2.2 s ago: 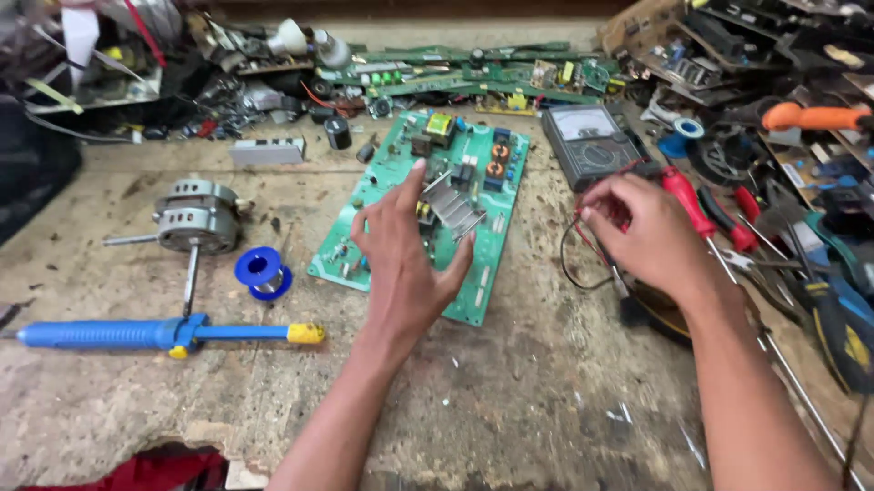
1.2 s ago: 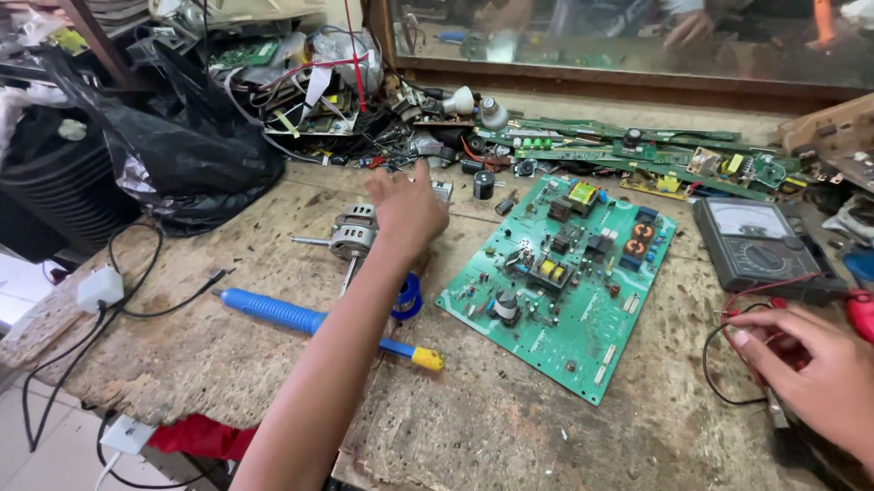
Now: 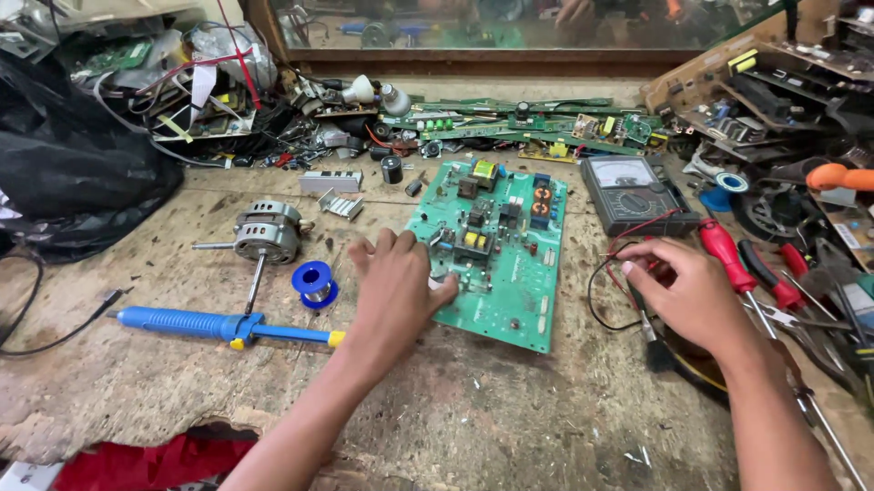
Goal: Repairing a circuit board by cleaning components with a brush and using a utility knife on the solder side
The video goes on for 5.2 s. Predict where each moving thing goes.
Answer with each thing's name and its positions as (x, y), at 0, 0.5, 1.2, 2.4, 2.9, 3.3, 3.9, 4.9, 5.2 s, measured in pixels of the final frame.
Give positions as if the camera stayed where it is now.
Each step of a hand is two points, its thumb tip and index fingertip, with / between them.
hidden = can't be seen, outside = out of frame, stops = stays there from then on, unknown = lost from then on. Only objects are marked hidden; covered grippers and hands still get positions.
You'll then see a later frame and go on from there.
large green circuit board: (485, 252) (496, 298) (491, 294) stops
left hand: (462, 285)/(423, 278) (479, 362)/(439, 354) (469, 255)/(477, 246) (485, 267)/(492, 254) (461, 244)/(467, 234) (435, 227)/(440, 218) (452, 273)/(440, 265) (485, 276)/(474, 252) (483, 274)/(476, 254)
right hand: (627, 266)/(622, 261) (615, 280)/(607, 271) (609, 274)/(607, 265) (584, 288)/(577, 280) (589, 287)/(581, 280) (590, 286)/(583, 277) (596, 287)/(587, 277) (572, 301)/(561, 287) (560, 309)/(544, 287)

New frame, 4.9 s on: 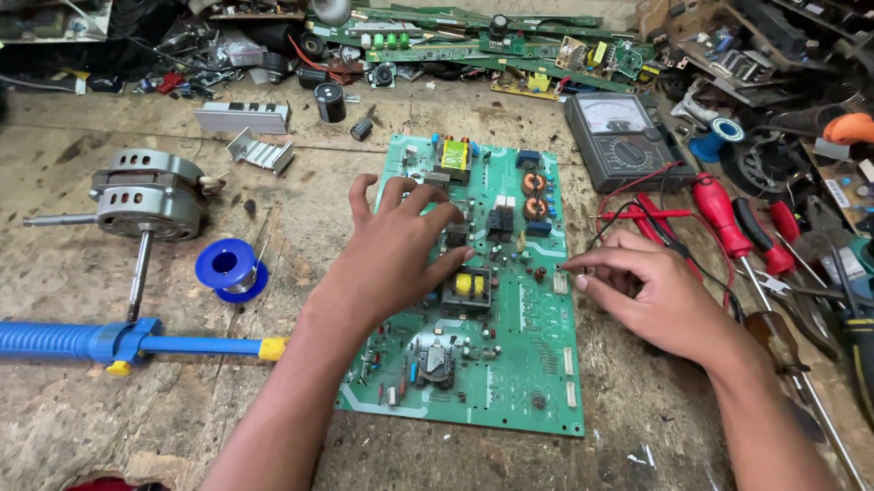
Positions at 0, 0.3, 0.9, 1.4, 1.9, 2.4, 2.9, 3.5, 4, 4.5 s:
large green circuit board: (468, 273) (468, 273) (468, 273) (468, 273) (468, 273) (468, 273) (468, 273) (460, 274) (458, 273) (495, 165)
left hand: (470, 256)/(453, 224) (467, 254)/(456, 226) (459, 255)/(452, 229) (459, 254)/(451, 226) (458, 254)/(451, 227) (457, 247)/(454, 226) (450, 242)/(453, 224) (450, 205)/(456, 147) (473, 182)/(454, 139) (509, 47)/outside
right hand: (578, 286)/(562, 266) (563, 296)/(542, 267) (539, 288)/(543, 264) (549, 286)/(550, 262) (545, 279)/(545, 258) (561, 266)/(558, 248) (579, 265)/(576, 248) (620, 256)/(615, 240) (623, 256)/(615, 240) (632, 252)/(623, 233)

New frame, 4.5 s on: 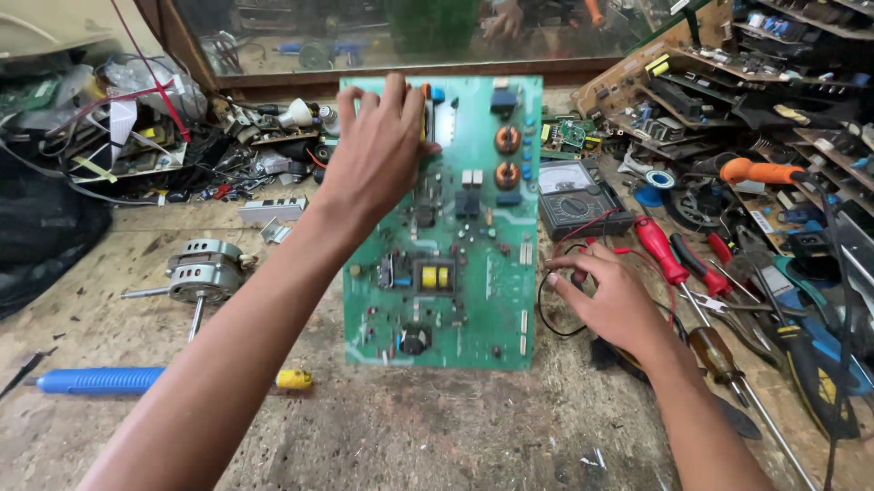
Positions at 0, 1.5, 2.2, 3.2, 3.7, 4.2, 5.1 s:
large green circuit board: (440, 225) (444, 347) (418, 329) (419, 328) (419, 321) stops
red utility knife: (610, 279) (610, 279) (610, 279) (687, 234) (536, 284) (540, 295) (544, 298)
left hand: (434, 148)/(414, 99) (331, 475)/(294, 478) outside/(313, 454) (409, 247)/(403, 232) (415, 261)/(399, 229) (416, 264)/(396, 232) (421, 266)/(400, 233)
right hand: (555, 281)/(551, 267) (523, 341)/(527, 322) (638, 283)/(638, 280) (644, 266)/(627, 234) (468, 295)/(474, 294) (471, 303)/(482, 305) (473, 308)/(485, 307)

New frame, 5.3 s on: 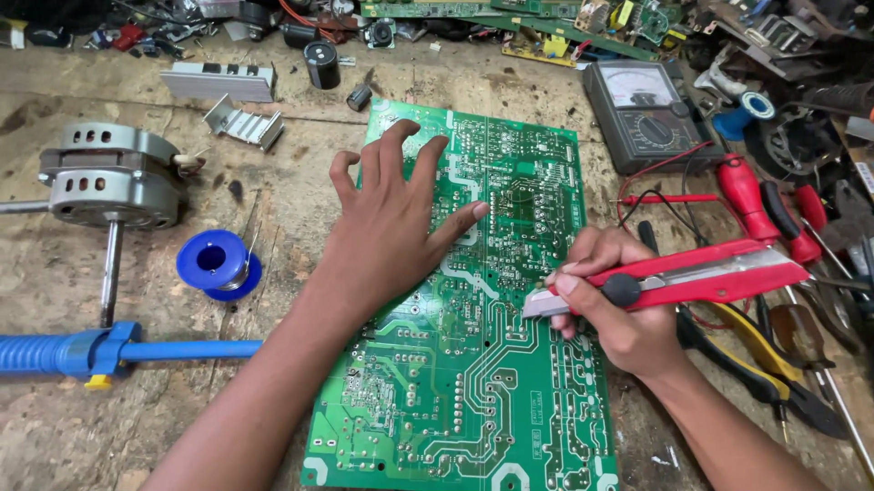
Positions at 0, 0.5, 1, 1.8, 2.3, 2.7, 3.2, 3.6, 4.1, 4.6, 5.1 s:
red utility knife: (672, 280) (686, 273) (687, 280) (678, 271) (669, 270) (669, 258) (698, 284) (687, 285) (693, 310) (688, 315) (673, 321)
left hand: (483, 203)/(440, 145) (481, 198)/(436, 141) (479, 212)/(431, 160) (478, 208)/(428, 150) (476, 216)/(425, 155) (473, 209)/(420, 157) (469, 208)/(423, 163) (478, 210)/(428, 162) (490, 228)/(441, 159) (475, 240)/(443, 177) (473, 241)/(441, 180)
right hand: (568, 282)/(583, 279) (573, 270)/(590, 270) (573, 282)/(588, 283) (567, 277)/(579, 272) (566, 273)/(580, 269) (573, 253)/(570, 249) (572, 283)/(594, 279) (569, 274)/(588, 277) (566, 289)/(594, 296) (563, 289)/(589, 301) (555, 293)/(579, 301)

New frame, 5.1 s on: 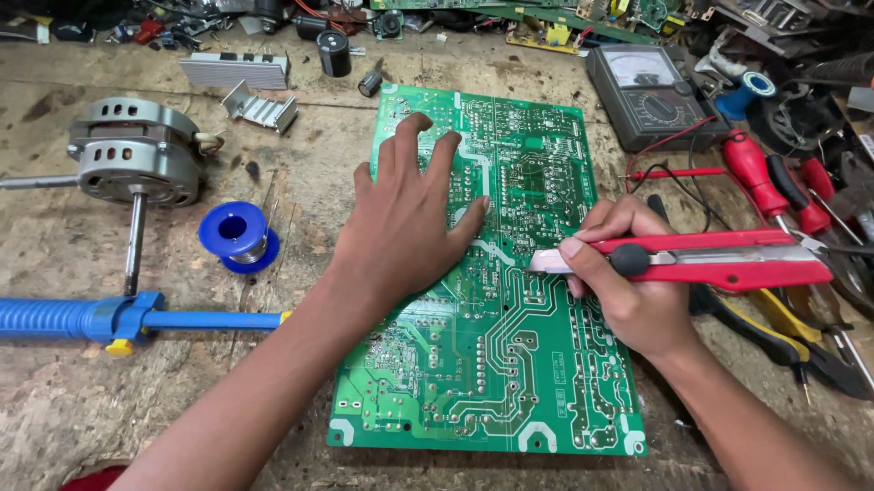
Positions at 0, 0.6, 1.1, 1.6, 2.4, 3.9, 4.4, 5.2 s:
red utility knife: (687, 258) (695, 260) (679, 277) (689, 276) (703, 267) (710, 256) (700, 263) (690, 275)
right hand: (568, 244)/(592, 251) (576, 246)/(603, 249) (555, 263)/(581, 267) (567, 248)/(594, 256) (578, 245)/(609, 255) (588, 239)/(620, 249) (579, 248)/(610, 253) (571, 247)/(602, 256)

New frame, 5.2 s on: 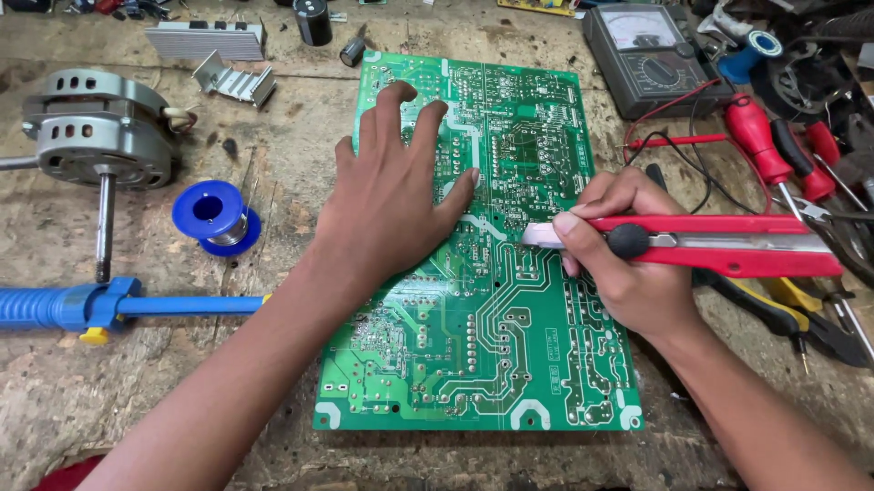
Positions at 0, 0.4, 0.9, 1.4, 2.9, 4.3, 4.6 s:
right hand: (564, 218)/(596, 227) (554, 229)/(577, 236) (562, 222)/(592, 230) (568, 222)/(606, 229) (569, 223)/(607, 231) (553, 234)/(581, 244) (558, 223)/(589, 234)

